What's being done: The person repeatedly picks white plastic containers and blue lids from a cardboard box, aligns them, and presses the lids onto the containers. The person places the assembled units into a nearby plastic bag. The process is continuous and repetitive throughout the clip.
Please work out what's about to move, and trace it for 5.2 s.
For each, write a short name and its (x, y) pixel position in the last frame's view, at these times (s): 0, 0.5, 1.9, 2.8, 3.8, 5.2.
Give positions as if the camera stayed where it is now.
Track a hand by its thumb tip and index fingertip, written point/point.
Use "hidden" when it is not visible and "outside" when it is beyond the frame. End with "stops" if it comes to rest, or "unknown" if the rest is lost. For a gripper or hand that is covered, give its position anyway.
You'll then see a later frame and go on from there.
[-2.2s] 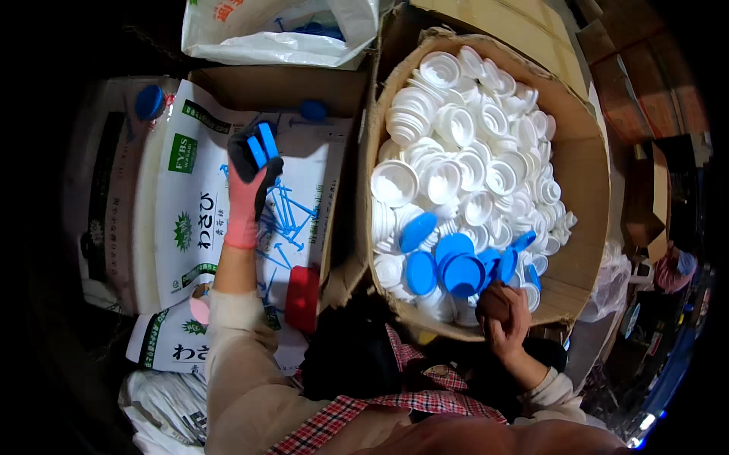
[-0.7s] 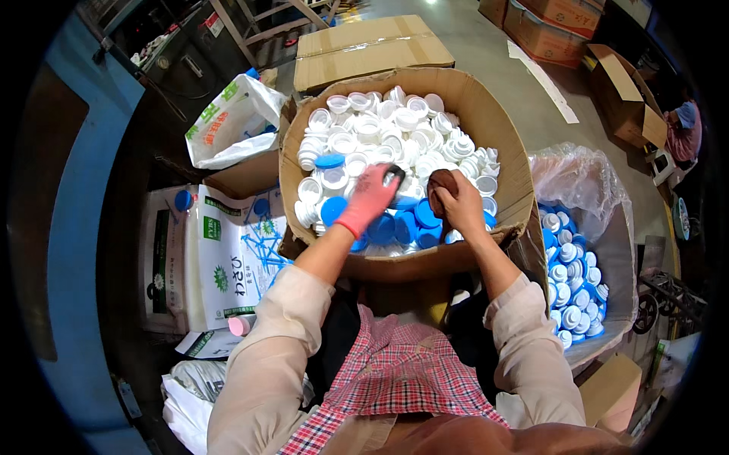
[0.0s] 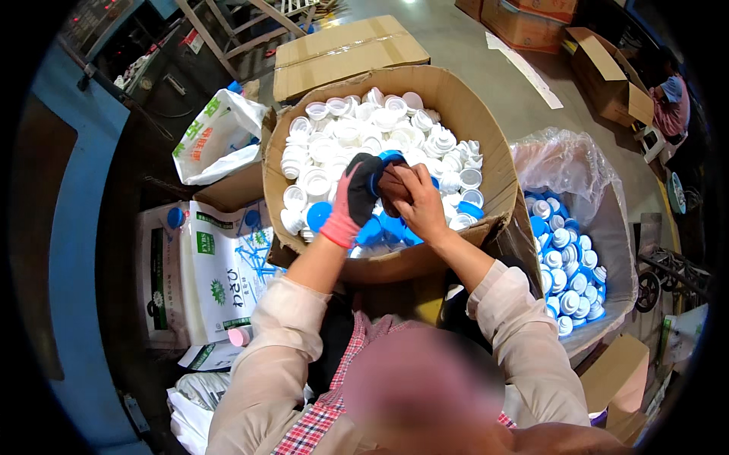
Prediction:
brown cloth: (392, 187) (392, 203) (399, 239) (386, 233) (396, 193) (384, 210)
blue lid: (386, 168) (398, 177) hidden hidden hidden hidden
pair of blue lids: hidden hidden (286, 193) (286, 190) (386, 204) (392, 184)
left hand: (382, 171)/(385, 163) (412, 199)/(417, 182) (286, 189)/(269, 191) (269, 194)/(263, 185) (401, 201)/(396, 180) (406, 217)/(411, 192)
right hand: (399, 197)/(399, 167) (394, 208)/(390, 183) (397, 248)/(400, 227) (391, 244)/(382, 219) (396, 196)/(404, 173) (384, 212)/(385, 188)

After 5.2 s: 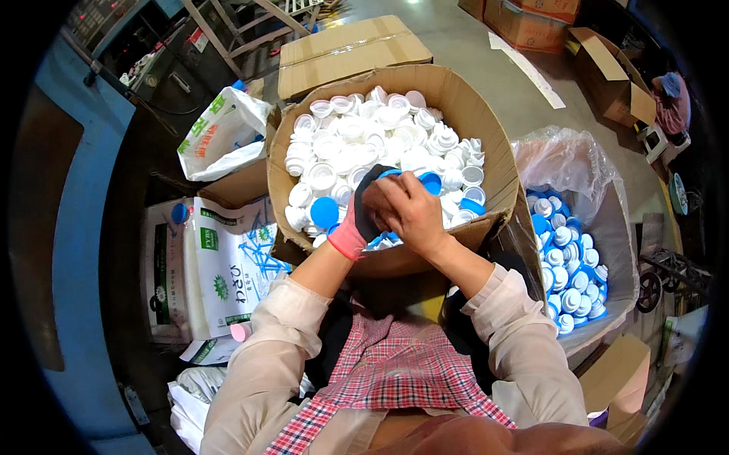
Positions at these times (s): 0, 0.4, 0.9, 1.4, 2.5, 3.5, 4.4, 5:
brown cloth: (382, 205) (384, 212) (374, 235) (383, 239) (376, 190) (408, 176) (399, 216) (400, 224)
pair of blue lids: (390, 180) (370, 180) hidden hidden hidden hidden hidden hidden
blue lid: (180, 214) (180, 214) (180, 214) (180, 214) (387, 174) hidden hidden hidden
left hand: (404, 212)/(408, 188) (364, 172)/(373, 164) (204, 204)/(197, 203) (186, 219)/(172, 215) (401, 199)/(402, 181) (298, 175)/(297, 165) (283, 276)/(286, 280) (245, 279)/(242, 277)
right hand: (382, 207)/(382, 183) (389, 207)/(390, 186) (383, 242)/(372, 221) (389, 248)/(381, 226) (384, 204)/(376, 179) (407, 184)/(408, 162) (401, 220)/(396, 203) (403, 229)/(397, 210)

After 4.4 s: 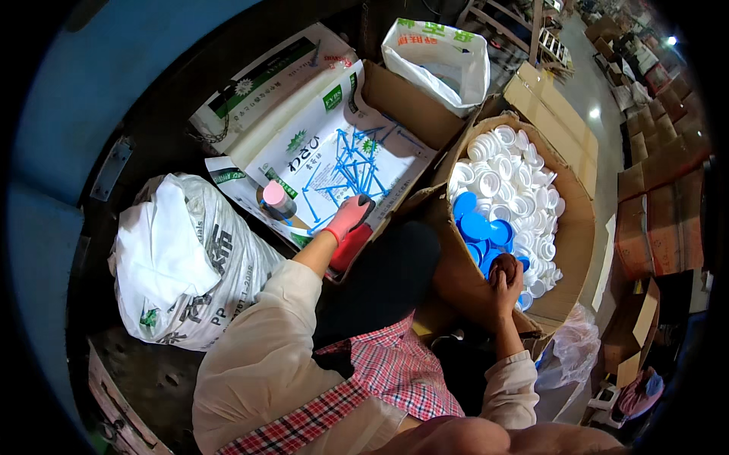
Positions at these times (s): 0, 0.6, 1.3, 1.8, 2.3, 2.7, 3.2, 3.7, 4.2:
brown cloth: (502, 268) (495, 274) (491, 281) (496, 275) (495, 281) (499, 258) (511, 243) (528, 256) (511, 264)
stack of blue lids: hidden (333, 53) (338, 61) (338, 148) (317, 227) (480, 170) (552, 249) (546, 257) hidden
left hand: (371, 202)/(365, 204) (338, 165)/(335, 161) (330, 71)/(319, 47) (346, 143)/(339, 141) (311, 223)/(303, 219) (463, 157)/(460, 154) (540, 231)/(550, 228) (535, 265)/(546, 248) (467, 203)/(476, 187)
right hand: (502, 273)/(509, 259) (495, 278)/(504, 263) (491, 287)/(495, 274) (494, 289)/(502, 282) (493, 290)/(500, 274) (507, 262)/(517, 245) (524, 260)/(544, 248) (536, 267)/(551, 260) (524, 272)/(536, 265)

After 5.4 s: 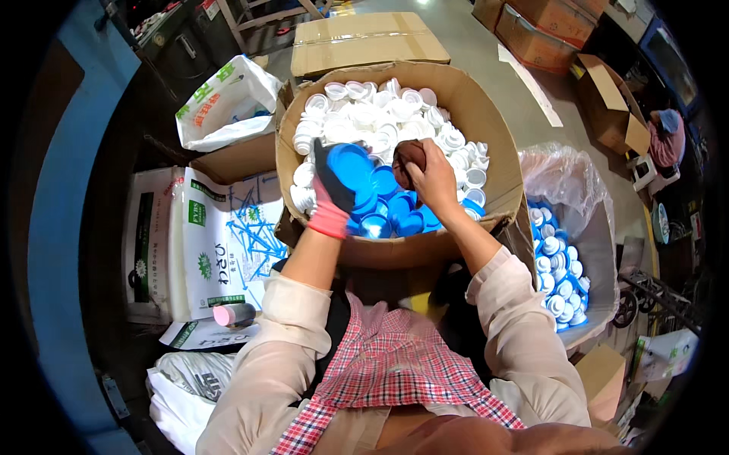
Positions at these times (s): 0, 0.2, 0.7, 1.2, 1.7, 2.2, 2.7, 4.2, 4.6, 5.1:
brown cloth: (408, 160) (356, 125) (318, 140) stops
blue lid: (347, 166) (320, 156) (320, 153) (358, 162) (400, 177) (398, 178) (411, 163) hidden hidden hidden
white plastic container: hidden hidden (379, 135) (428, 180) (414, 176) (407, 180) (413, 174) (556, 244) hidden hidden
blue lid: hidden hidden hidden hidden hidden hidden hidden hidden (406, 174) (393, 165)
left hand: (332, 153)/(349, 146) (280, 140)/(313, 132) (283, 132)/(323, 121) (328, 134)/(368, 132) (412, 190)/(403, 155) (411, 192)/(401, 154) (414, 177)/(420, 146) (401, 164)/(404, 158) (405, 175)/(400, 170) (395, 171)/(401, 161)
right hand: (401, 164)/(412, 146) (357, 131)/(367, 104) (387, 153)/(388, 144) (432, 207)/(432, 161) (421, 201)/(419, 161) (418, 205)/(409, 166) (440, 165)/(431, 147) (544, 247)/(555, 239) (436, 202)/(434, 197) (443, 213)/(453, 208)

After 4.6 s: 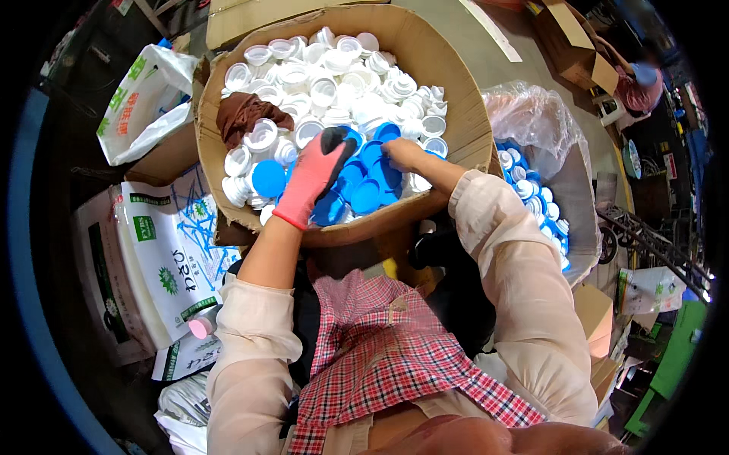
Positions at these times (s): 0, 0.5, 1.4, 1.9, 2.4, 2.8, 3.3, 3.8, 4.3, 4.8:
blue lid: (346, 141) (327, 136) (331, 141) (360, 163) (351, 160) (348, 162) (373, 155) (393, 143) hidden hidden
white plastic container: hidden hidden (423, 118) (370, 161) (365, 163) (361, 164) (383, 165) (399, 152) (525, 216) hidden
left hand: (345, 144)/(338, 136) (329, 144)/(336, 127) (316, 130)/(344, 102) (377, 175)/(367, 127) (340, 146)/(360, 127) (334, 154)/(363, 130) (391, 180)/(378, 125) (391, 160)/(377, 139) (367, 132)/(369, 134) (363, 147)/(364, 144)
right hand: (388, 159)/(385, 154) (398, 171)/(409, 164) (454, 130)/(432, 85) (383, 190)/(370, 143) (382, 192)/(362, 146) (384, 190)/(360, 150) (400, 128)/(391, 129) (408, 109)/(401, 126) (519, 202)/(533, 191) (433, 166)/(428, 160)

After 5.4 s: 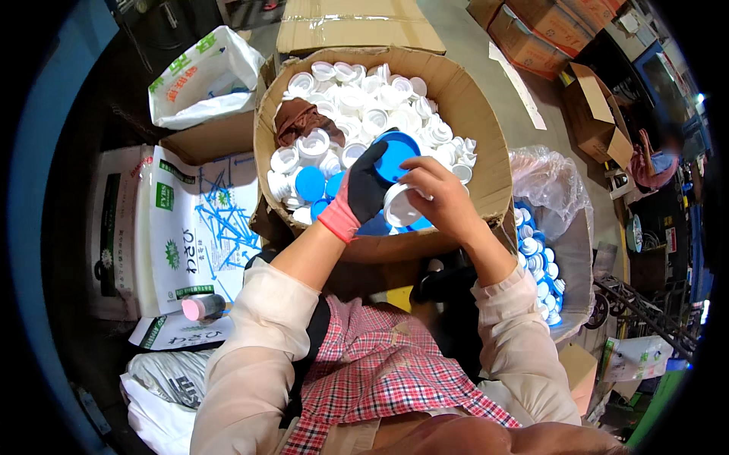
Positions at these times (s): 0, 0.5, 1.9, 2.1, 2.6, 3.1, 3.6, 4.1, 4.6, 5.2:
blue lid: (395, 156) (407, 164) (411, 170) (411, 170) (410, 165) (433, 172) (544, 204) hidden hidden hidden
white plastic container: (403, 205) (444, 174) (424, 175) (424, 175) (421, 175) (437, 181) (540, 207) (534, 240) hidden hidden
left hand: (394, 175)/(393, 144) (417, 192)/(409, 144) (424, 192)/(424, 144) unknown
right hand: (417, 187)/(416, 175) (440, 198)/(442, 152) (420, 202)/(434, 157) (420, 202)/(434, 157) (422, 201)/(434, 155) (466, 142)/(446, 158) (531, 210)/(548, 198) (521, 243)/(531, 237) (409, 178)/(406, 168) (430, 185)/(427, 183)

